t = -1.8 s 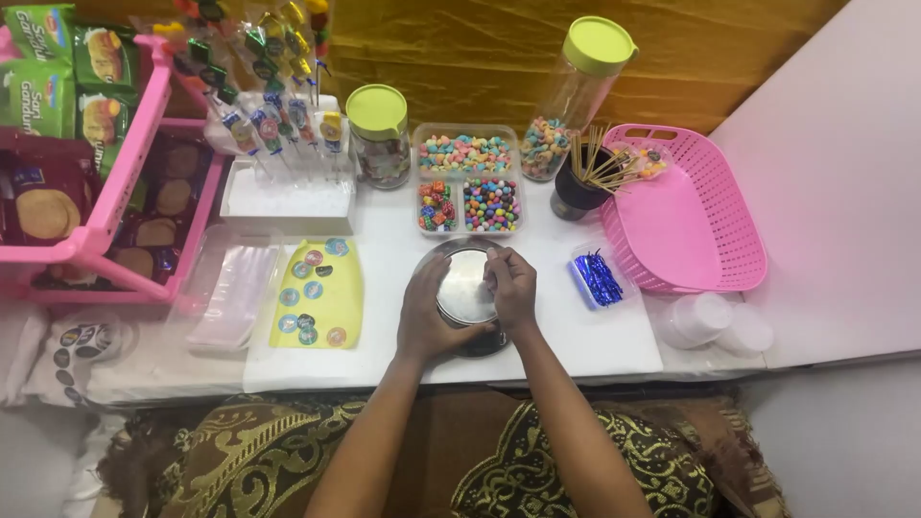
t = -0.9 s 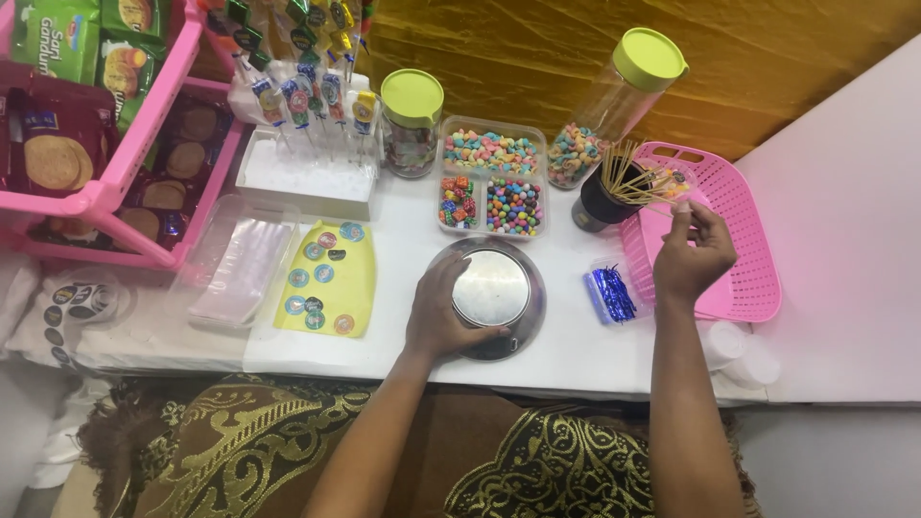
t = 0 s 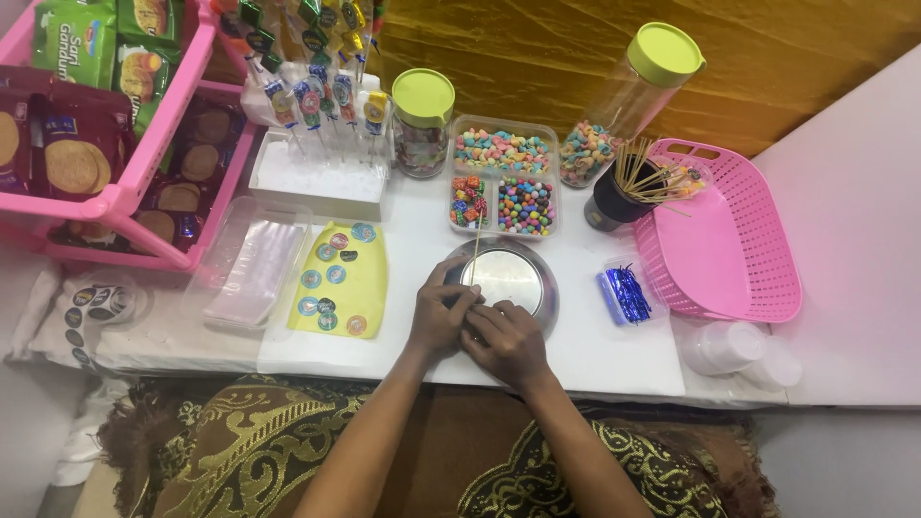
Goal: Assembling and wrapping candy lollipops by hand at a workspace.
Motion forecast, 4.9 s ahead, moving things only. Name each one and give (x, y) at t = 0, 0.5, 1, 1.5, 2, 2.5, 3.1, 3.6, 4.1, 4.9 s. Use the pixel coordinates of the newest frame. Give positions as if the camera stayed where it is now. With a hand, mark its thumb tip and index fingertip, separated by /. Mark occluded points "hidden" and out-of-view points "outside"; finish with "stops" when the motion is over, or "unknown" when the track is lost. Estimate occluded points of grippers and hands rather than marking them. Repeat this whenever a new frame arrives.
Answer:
wooden skewer: (473, 268) (472, 279) (469, 265) (469, 276) (469, 276) (485, 277) (498, 278) stops
red dice-shaped candy: hidden hidden hidden hidden (501, 281) (526, 229) (538, 229) (539, 228) (534, 225) (531, 226)
left hand: (478, 284)/(484, 302) (481, 288)/(477, 307) (479, 283)/(473, 300) (478, 283)/(472, 303) (474, 283)/(471, 308) (484, 295)/(474, 310) (488, 304)/(474, 312) stops
right hand: (462, 323)/(469, 319) (517, 215)/(512, 205) (473, 202)/(472, 188) (500, 232)/(506, 224) (506, 291)/(506, 265) (520, 231)/(528, 224) (544, 225)/(547, 218) (545, 224)/(547, 217) (538, 221)/(541, 216) (536, 223)/(537, 218)

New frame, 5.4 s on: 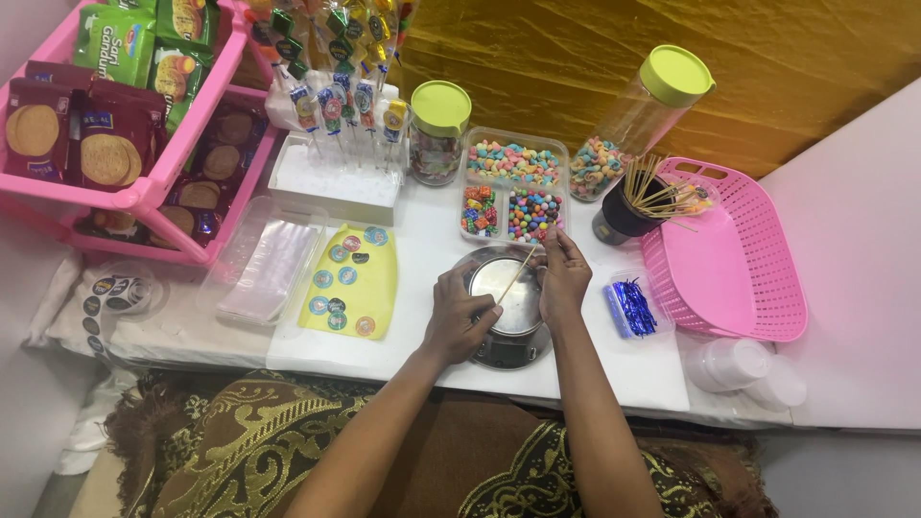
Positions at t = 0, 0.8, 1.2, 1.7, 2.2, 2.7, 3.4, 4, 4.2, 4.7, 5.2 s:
wooden skewer: (508, 291) (507, 290) (506, 290) (506, 288) (499, 291) (495, 289) (489, 291) stops
red dice-shaped candy: (545, 235) (543, 234) (542, 233) (537, 235) (526, 241) (522, 243) (507, 246) (499, 256) stops
left hand: (501, 307)/(485, 315) (501, 307)/(484, 317) (501, 307)/(485, 316) (501, 305)/(486, 316) (496, 300)/(485, 315) (489, 300)/(483, 317) (491, 295)/(486, 316) stops
right hand: (552, 232)/(552, 228) (548, 229)/(549, 227) (547, 229)/(548, 226) (540, 230)/(540, 228) (528, 236)/(530, 231) (526, 239)/(527, 232) (513, 252)/(510, 235) (499, 264)/(499, 245) (500, 263)/(510, 234) stops

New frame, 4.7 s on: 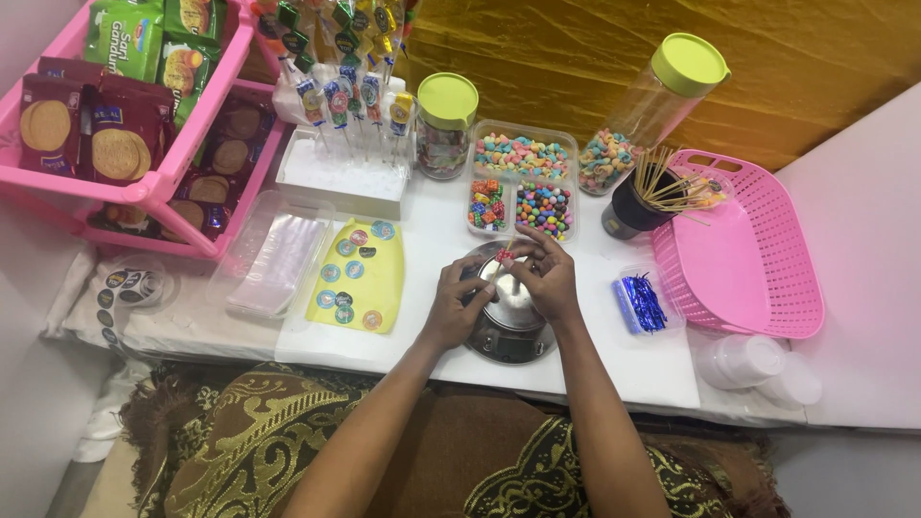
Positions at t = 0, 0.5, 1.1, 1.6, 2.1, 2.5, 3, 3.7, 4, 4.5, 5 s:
yellow dice-shaped candy: hidden hidden hidden hidden hidden hidden hidden (529, 200) (535, 240) (532, 237) (523, 238)
right hand: (504, 263)/(519, 224) (505, 265)/(516, 227) (501, 269)/(509, 232) (499, 270)/(508, 234) (516, 234)/(515, 220) (499, 201)/(494, 195) (490, 204)/(491, 196) (531, 205)/(525, 209) (540, 241)/(549, 246) (529, 242)/(536, 229) (528, 235)/(534, 232)

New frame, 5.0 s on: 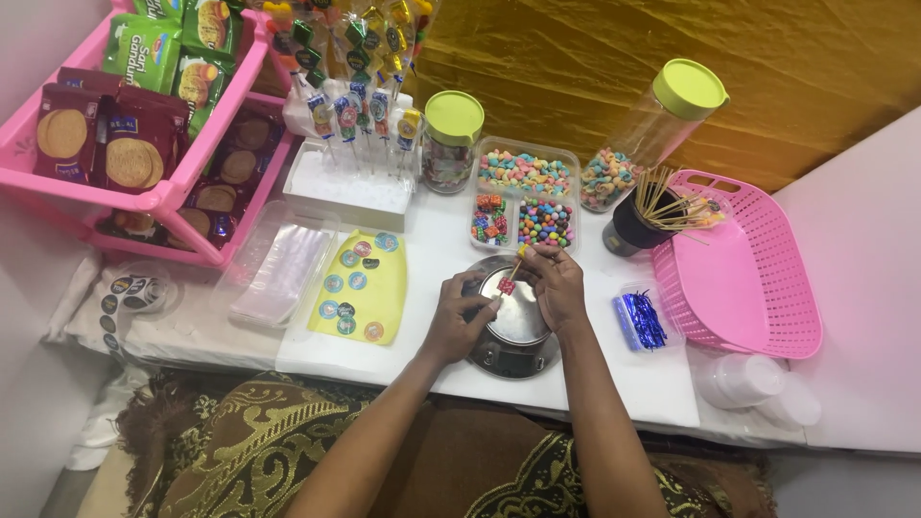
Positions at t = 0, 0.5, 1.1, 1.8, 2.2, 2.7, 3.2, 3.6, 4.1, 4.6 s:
yellow dice-shaped candy: (524, 253) (522, 253) (518, 256) (518, 257) (518, 257) (515, 256) (510, 263) (505, 266) stops
right hand: (529, 250)/(535, 247) (527, 251)/(533, 249) (522, 253)/(527, 250) (520, 254)/(527, 251) (521, 255)/(527, 252) (518, 254)/(521, 248) (510, 261)/(513, 255) (505, 266)/(510, 260) (504, 268)/(508, 260) (511, 266)/(517, 235)

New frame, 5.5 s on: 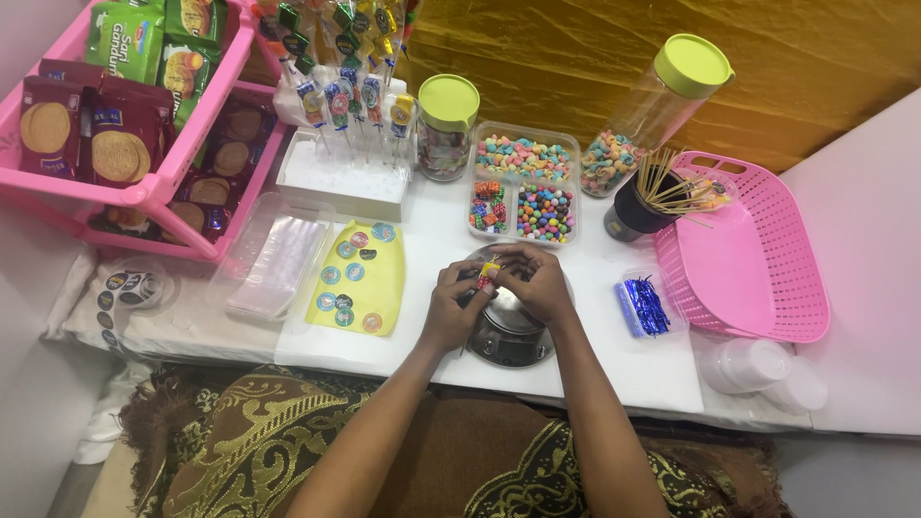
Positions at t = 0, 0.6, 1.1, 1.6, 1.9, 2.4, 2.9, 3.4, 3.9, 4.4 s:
green dice-shaped candy: hidden hidden hidden hidden hidden (517, 271) (513, 287) (516, 249) stops
right hand: (489, 274)/(494, 248) (489, 273)/(493, 254) (497, 258)/(494, 244) (487, 220)/(487, 221) (480, 222)/(484, 219) (522, 276)/(524, 270) (515, 302)/(514, 281) (511, 250)/(519, 246) (514, 252)/(512, 239) (514, 250)/(514, 238)

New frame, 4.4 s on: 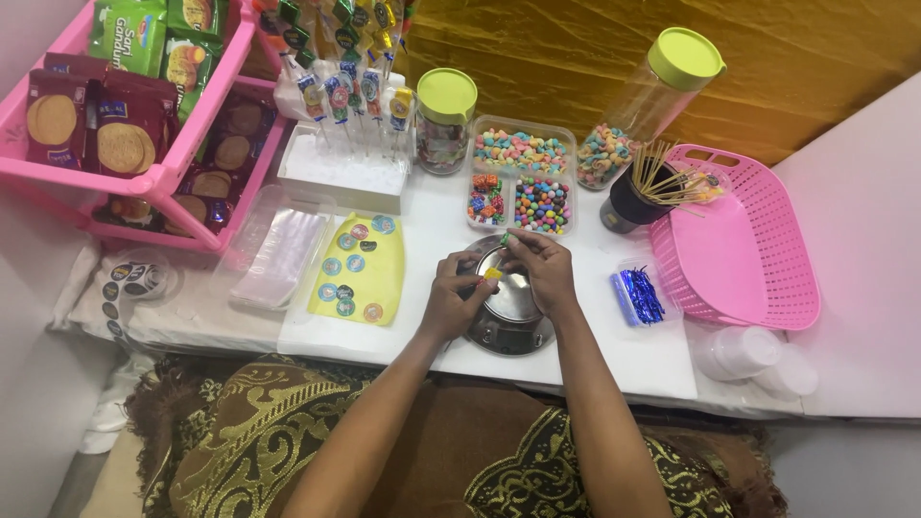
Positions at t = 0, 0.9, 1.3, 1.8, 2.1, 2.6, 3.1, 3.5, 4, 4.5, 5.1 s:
yellow dice-shaped candy: (492, 273) (492, 272) (491, 269) (489, 269) (489, 268) (486, 267) (483, 263) (485, 261) (499, 248) stops
green dice-shaped candy: (508, 239) (500, 254) (495, 255) (492, 257) (492, 257) (492, 256) (487, 252) (489, 249) (506, 236) stops
right hand: (512, 241)/(512, 229) (505, 248)/(505, 241) (502, 249)/(503, 243) (496, 253)/(498, 246) (494, 254)/(496, 246) (491, 260)/(494, 247) (488, 268)/(489, 242) (486, 264)/(491, 238) (505, 249)/(509, 225) stops

